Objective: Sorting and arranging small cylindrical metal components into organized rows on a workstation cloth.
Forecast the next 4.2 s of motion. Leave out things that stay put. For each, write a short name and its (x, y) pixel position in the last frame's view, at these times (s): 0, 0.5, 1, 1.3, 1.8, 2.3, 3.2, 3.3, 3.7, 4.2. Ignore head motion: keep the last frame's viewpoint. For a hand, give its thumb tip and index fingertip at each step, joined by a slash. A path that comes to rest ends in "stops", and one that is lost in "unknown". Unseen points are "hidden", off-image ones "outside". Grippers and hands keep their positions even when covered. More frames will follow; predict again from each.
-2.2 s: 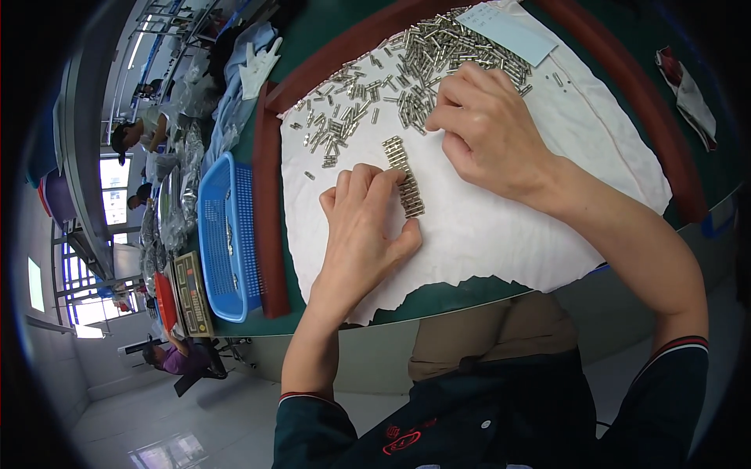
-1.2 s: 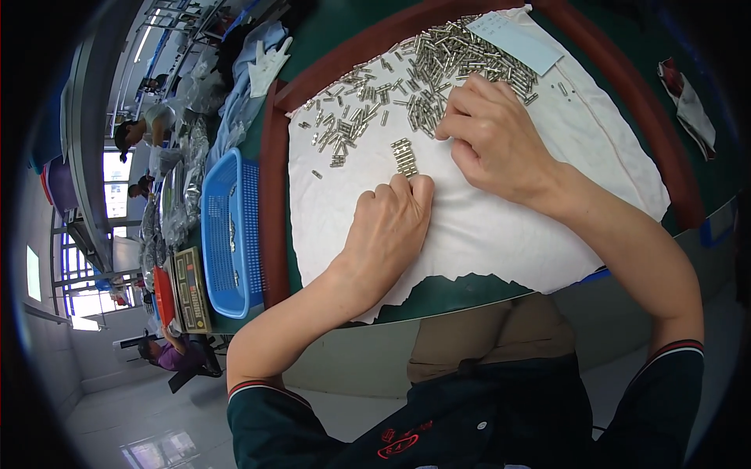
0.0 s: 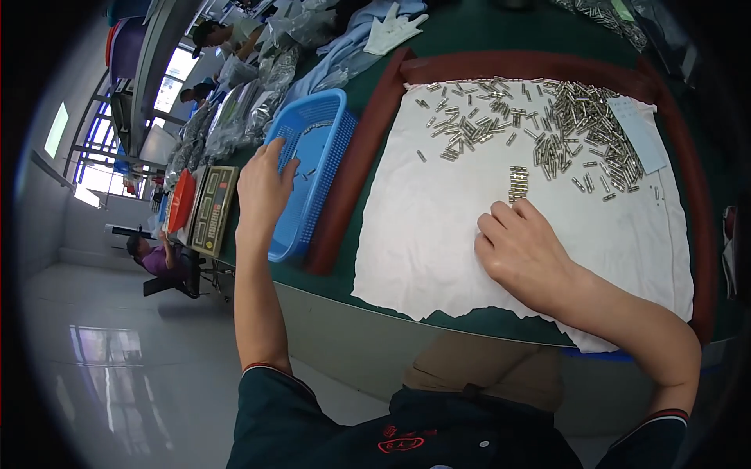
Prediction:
bunch of silver metal pins: (519, 183) (516, 183) hidden hidden hidden (483, 214) (372, 193) (296, 169) hidden hidden
left hand: (294, 161)/(282, 141) (504, 195)/(506, 164) (505, 194)/(504, 181) (503, 195)/(503, 183) (511, 195)/(505, 184) (491, 181)/(498, 196) (360, 165)/(374, 175) (283, 143)/(297, 147) (273, 145)/(250, 130) (516, 158)/(545, 140)
right hand: (496, 253)/(499, 255) (539, 175)/(546, 176) (545, 165)/(551, 166) (543, 164)/(548, 167) (538, 169)/(544, 171) (503, 201)/(505, 199) (530, 178)/(522, 172) (549, 159)/(540, 151) (572, 129)/(564, 126) (539, 172)/(554, 157)

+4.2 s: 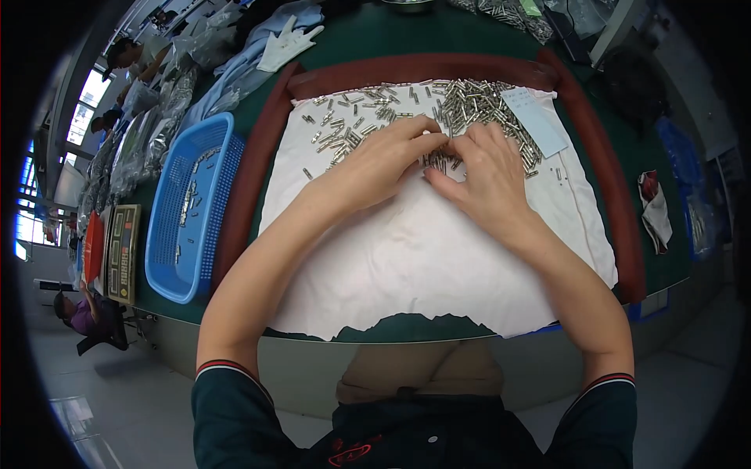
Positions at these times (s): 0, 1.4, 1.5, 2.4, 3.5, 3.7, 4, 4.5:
bunch of silver metal pins: hidden (421, 177) (417, 177) (406, 204) (410, 203) (411, 201) (411, 202) (411, 212)
left hand: (410, 164)/(439, 142) (386, 196)/(392, 187) (376, 185)/(381, 176) (377, 203)/(389, 183) (392, 189)/(404, 176) (391, 190)/(403, 178) (391, 189)/(401, 175) (392, 199)/(405, 186)
right hand: (434, 174)/(450, 158) (427, 179)/(418, 171) (425, 181)/(417, 175) (442, 207)/(444, 205) (456, 185)/(452, 179) (450, 187)/(450, 182) (436, 196)/(441, 192) (424, 176)/(425, 172)

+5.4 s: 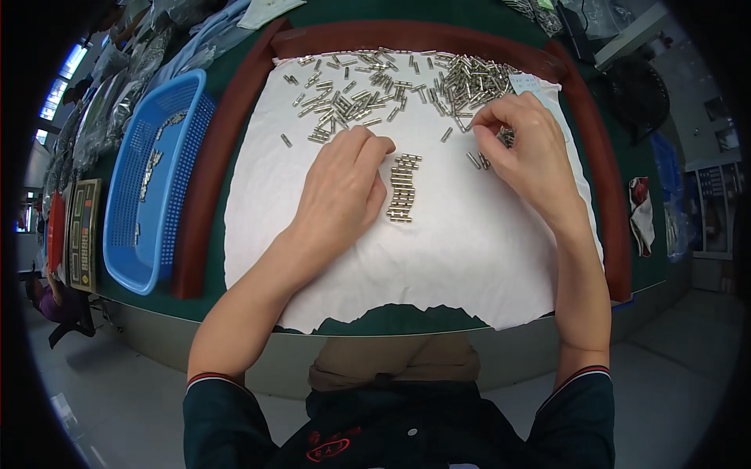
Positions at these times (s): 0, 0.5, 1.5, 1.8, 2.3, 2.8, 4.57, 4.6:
left hand: (364, 169)/(384, 148) (369, 174)/(389, 153) (370, 216)/(369, 209) (359, 220)/(368, 209) (353, 247)/(393, 211) (354, 255)/(389, 225) (351, 237)/(392, 204) (351, 237)/(393, 204)
right hand: (477, 132)/(476, 132) (464, 154)/(472, 155) (427, 222)/(439, 217) (443, 225)/(434, 214) (443, 242)/(413, 218) (443, 252)/(411, 227) (441, 230)/(413, 207) (441, 230)/(413, 207)

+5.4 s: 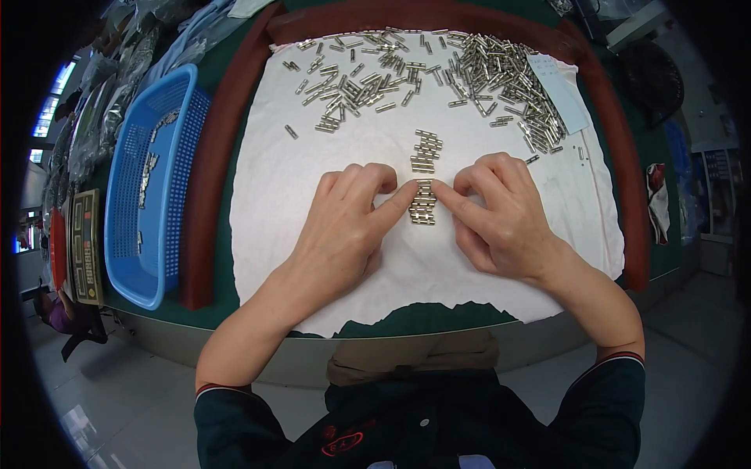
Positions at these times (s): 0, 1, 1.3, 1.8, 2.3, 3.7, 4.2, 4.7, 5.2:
bunch of silver metal pins: (424, 193) (424, 197) (423, 198) (423, 192) (423, 193) (422, 192) (418, 193) (412, 204) (407, 214)
left hand: (365, 227)/(409, 188) (361, 218)/(412, 175) (376, 207)/(411, 149) (374, 212)/(410, 158) (406, 204)/(410, 146) (385, 219)/(407, 166) (402, 221)/(411, 174) (395, 210)/(404, 184) (393, 202)/(393, 193)
right hand: (466, 218)/(433, 185) (469, 211)/(436, 175) (458, 200)/(445, 158) (456, 202)/(439, 161) (455, 196)/(442, 151) (466, 169)/(451, 153) (471, 157)/(464, 145) (471, 156)/(466, 145) (466, 158)/(462, 152)

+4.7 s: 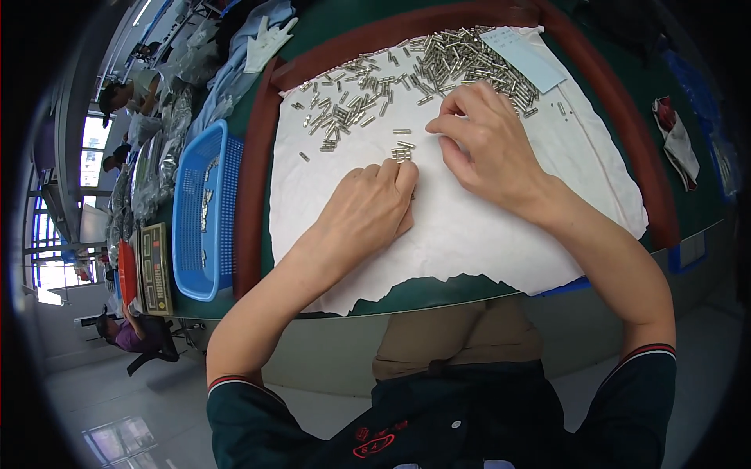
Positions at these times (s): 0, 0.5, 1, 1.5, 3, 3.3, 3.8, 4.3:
bunch of silver metal pins: (406, 195) (404, 204) (403, 214) (198, 200) hidden hidden hidden hidden
bunch of silver metal pins: (402, 150) (402, 150) (402, 150) (402, 150) hidden hidden hidden (315, 168)
left hand: (395, 203)/(396, 179) (394, 197)/(391, 189) (384, 220)/(378, 207) (193, 198)/(184, 193) (401, 154)/(402, 147) (397, 149)/(399, 143) (389, 152)/(383, 149) (306, 160)/(310, 173)
right hand: (446, 141)/(437, 133) (442, 144)/(437, 140) (443, 144)/(440, 142) (444, 149)/(434, 142) (448, 155)/(447, 156) (448, 154)/(447, 154) (450, 153)/(445, 153) (396, 156)/(395, 157)

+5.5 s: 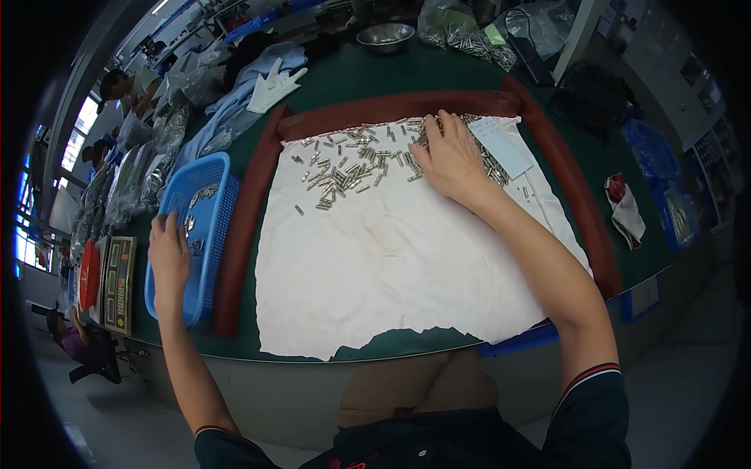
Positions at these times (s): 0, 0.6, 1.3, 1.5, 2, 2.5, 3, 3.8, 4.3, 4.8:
bunch of silver metal pins: hidden hidden (412, 199) (420, 200) (416, 225) (406, 227) (408, 230) (414, 258) stops
heap of loose silver metal pins: (452, 138) (395, 152) (367, 169) stops
left hand: (175, 228)/(174, 217) (358, 222)/(360, 196) (386, 349)/(401, 288) (367, 317)/(373, 285) (392, 220)/(397, 206) (393, 231)/(399, 214) (390, 234)/(401, 217) (376, 225)/(364, 215) (385, 217)/(372, 199) (382, 215)/(382, 193)
right hand: (414, 149)/(429, 118) (375, 210)/(381, 169) (428, 211)/(417, 195) (427, 208)/(421, 197) (420, 233)/(420, 221) (435, 235)/(435, 228) (427, 233)/(428, 226) (424, 196)/(410, 188) (408, 202)/(403, 196) (405, 208)/(401, 201)

